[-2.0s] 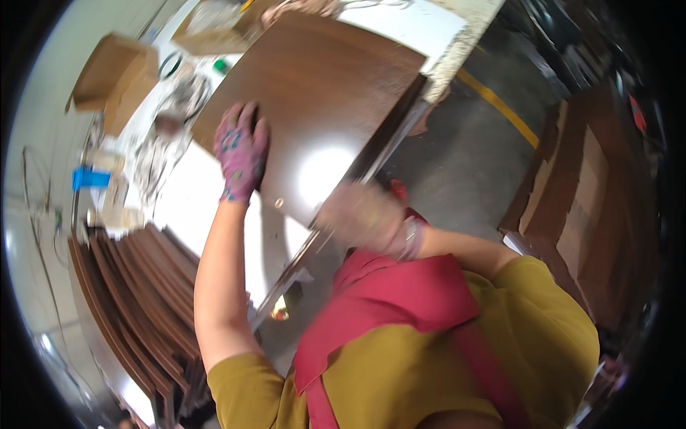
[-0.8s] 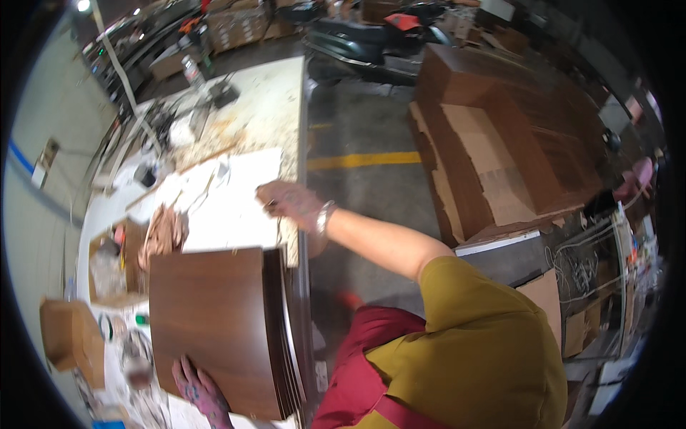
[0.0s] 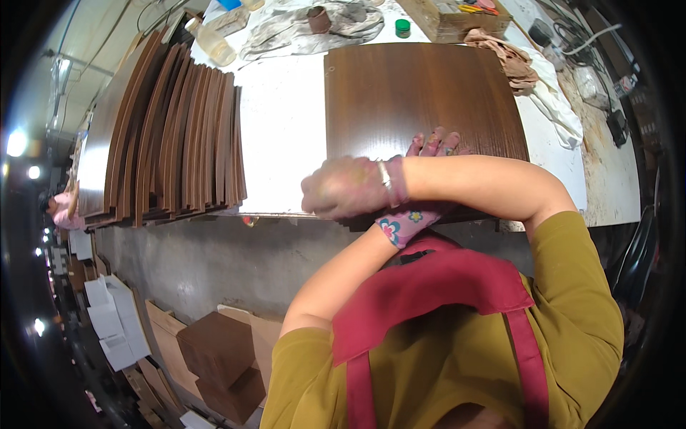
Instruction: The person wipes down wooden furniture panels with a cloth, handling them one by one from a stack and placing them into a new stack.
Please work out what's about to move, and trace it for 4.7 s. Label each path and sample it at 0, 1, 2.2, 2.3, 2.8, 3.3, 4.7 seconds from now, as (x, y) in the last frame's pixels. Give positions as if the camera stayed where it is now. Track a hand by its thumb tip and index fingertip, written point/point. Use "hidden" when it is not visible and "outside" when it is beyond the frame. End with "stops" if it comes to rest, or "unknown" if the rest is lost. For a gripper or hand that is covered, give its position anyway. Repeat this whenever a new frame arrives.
dark brown wooden panel: (423, 113) (423, 113) (423, 113) (419, 126) (410, 124) (436, 19) (112, 128)
dark brown wooden panel: hidden hidden hidden hidden (524, 163) (524, 163) (414, 126)
small brown-stained rag wad: hidden hidden hidden (516, 114) (512, 92) hidden (444, 60)
left hand: (463, 186)/(465, 150) (441, 166)/(438, 132) (337, 118)/(315, 89) (331, 79)/(306, 61) (315, 46)/(321, 49) (131, 24)/outside (333, 54)/(334, 50)
right hand: (321, 214)/(324, 206) (324, 125)/(331, 119) (529, 109)/(523, 104) (520, 116)/(514, 111) (519, 95)/(516, 87) (588, 88)/(584, 78) (457, 56)/(446, 50)

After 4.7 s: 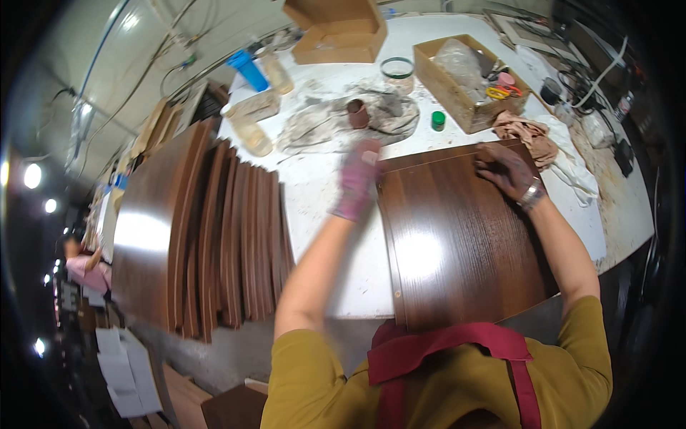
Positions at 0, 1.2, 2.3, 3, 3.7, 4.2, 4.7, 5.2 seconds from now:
small brown-stained rag wad: (481, 157) (403, 122) (374, 108) (379, 105) stops
small brown stain cup: (357, 113) (374, 127) (373, 128) (377, 128) stops
left hand: (380, 158)/(379, 154) (367, 116)/(368, 119) (343, 107)/(345, 111) (355, 104)/(355, 108) (342, 108)/(347, 110) (346, 108)/(346, 112) (369, 116)/(368, 118) (363, 113)/(362, 113)
right hand: (494, 152)/(482, 144) (409, 117)/(400, 117) (371, 109)/(376, 105) (376, 106)/(379, 106) (375, 110)/(376, 104) (379, 111)/(383, 107) stops

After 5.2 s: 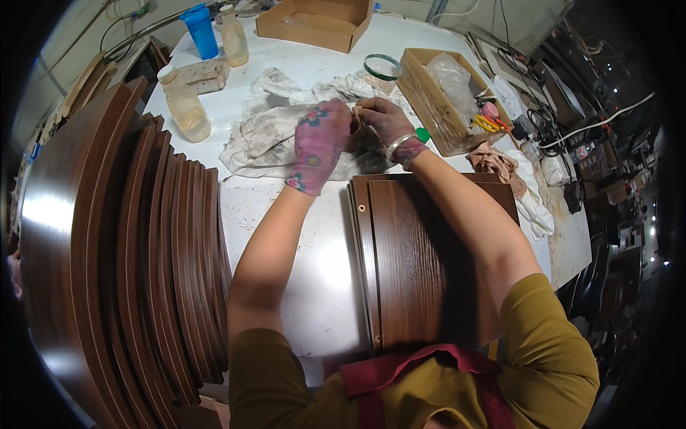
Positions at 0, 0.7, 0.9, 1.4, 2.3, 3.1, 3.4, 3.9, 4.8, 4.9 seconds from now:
peach wiping cloth: (494, 164) (494, 164) (494, 164) (494, 164) (494, 164) (494, 164) (494, 164) (494, 164) (501, 179) (533, 159)
small brown-stained rag wad: (359, 110) (383, 111) (400, 117) (388, 128) (395, 137) (364, 169) (380, 169) (465, 172) (530, 283) (530, 282)
left hand: (345, 114)/(341, 114) (344, 119)/(339, 114) (346, 134)/(344, 129) (372, 134)/(366, 115) (365, 147)/(364, 145) unknown
right hand: (361, 109)/(357, 110) (392, 111)/(381, 106) (412, 116)/(398, 112) (401, 125)/(391, 117) (403, 145)/(395, 133) (366, 175)/(360, 164) (386, 179)/(378, 169) (467, 178)/(462, 170) (530, 289)/(527, 278) (531, 286)/(526, 276)

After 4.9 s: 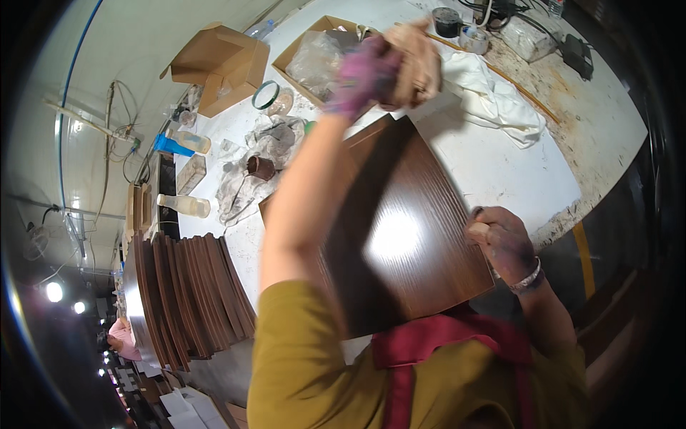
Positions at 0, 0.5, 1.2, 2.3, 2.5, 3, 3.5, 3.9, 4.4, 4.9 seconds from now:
peach wiping cloth: (413, 64) (370, 148) (245, 224) (251, 253) stops
small brown-stained rag wad: (475, 230) (429, 223) (437, 224) (387, 118) (408, 101) (410, 124) (446, 178) (437, 167) (485, 271) (502, 282)
left hand: (391, 56)/(380, 56) (384, 145)/(371, 121) (248, 213)/(245, 214) (354, 274)/(354, 243) stops
right hand: (477, 235)/(469, 222) (439, 238)/(427, 230) (444, 233)/(436, 217) (392, 118)/(389, 116) (410, 108)/(407, 104) (413, 127)/(409, 121) (450, 185)/(446, 178) (443, 176)/(438, 170) (492, 280)/(487, 271) (501, 288)/(508, 278)

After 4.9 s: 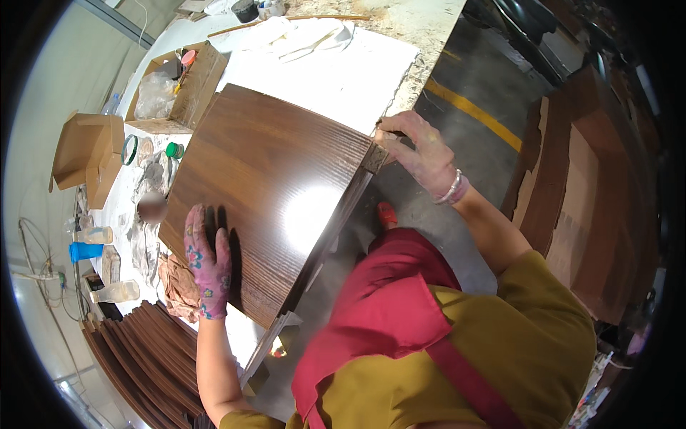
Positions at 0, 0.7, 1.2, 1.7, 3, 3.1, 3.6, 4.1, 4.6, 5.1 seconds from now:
peach wiping cloth: (179, 285) (179, 285) (179, 285) (179, 285) (179, 285) (179, 285) (181, 281) (212, 279) (285, 356) (270, 335)
small brown-stained rag wad: (381, 136) (345, 190) (268, 318) (229, 271) (161, 241) (151, 229) (203, 161) (221, 152) (212, 169) (210, 179)
left hand: (220, 232)/(204, 210) (221, 244)/(211, 227) (222, 240)/(212, 225) (289, 257)/(267, 241) (318, 247)/(281, 236) (320, 249)/(283, 237) (179, 270)/(161, 272) (215, 273)/(195, 260) (283, 352)/(250, 344) (294, 338)/(256, 330)
right hand: (384, 141)/(383, 130) (348, 195)/(349, 186) (272, 324)/(274, 319) (236, 280)/(226, 267) (174, 246)/(172, 244) (161, 232)/(160, 229) (198, 160)/(194, 161) (220, 142)/(215, 152) (210, 165)/(206, 169) (208, 176)/(206, 179)

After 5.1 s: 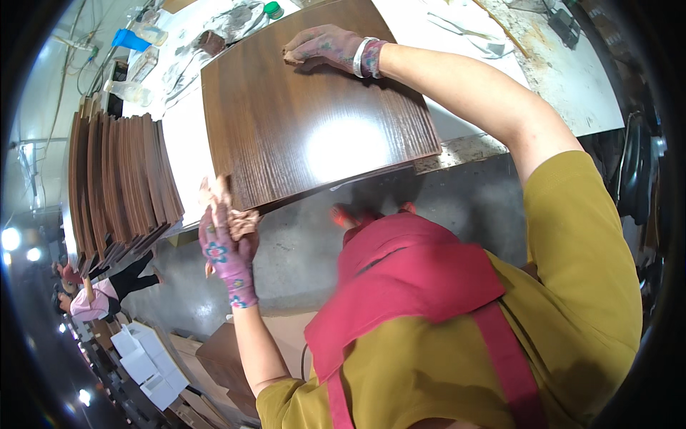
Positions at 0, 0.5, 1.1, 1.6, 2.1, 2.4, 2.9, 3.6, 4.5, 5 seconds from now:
peach wiping cloth: (227, 214) (373, 157) (448, 71) (420, 91) (375, 4) outside outside (236, 48) (260, 35) (181, 93)
small brown-stained rag wad: (290, 55) (288, 61) (320, 110) (354, 167) (351, 152) (351, 142) (371, 143) (379, 132) (376, 123) (375, 103)
left hand: (243, 233)/(221, 203) (402, 202)/(405, 152) outside (426, 132)/(453, 118) (389, 9)/(398, 1) outside (376, 3)/outside (234, 58)/(231, 37) (294, 31)/(292, 29) (198, 80)/(193, 78)
right hand: (291, 52)/(288, 52) (286, 60)/(284, 58) (602, 67)/(580, 52) (353, 183)/(345, 170) (348, 159)/(349, 155) (350, 152)/(351, 143) (368, 152)/(375, 143) (376, 140)/(380, 132) (374, 122)/(376, 116) (372, 107)/(375, 99)

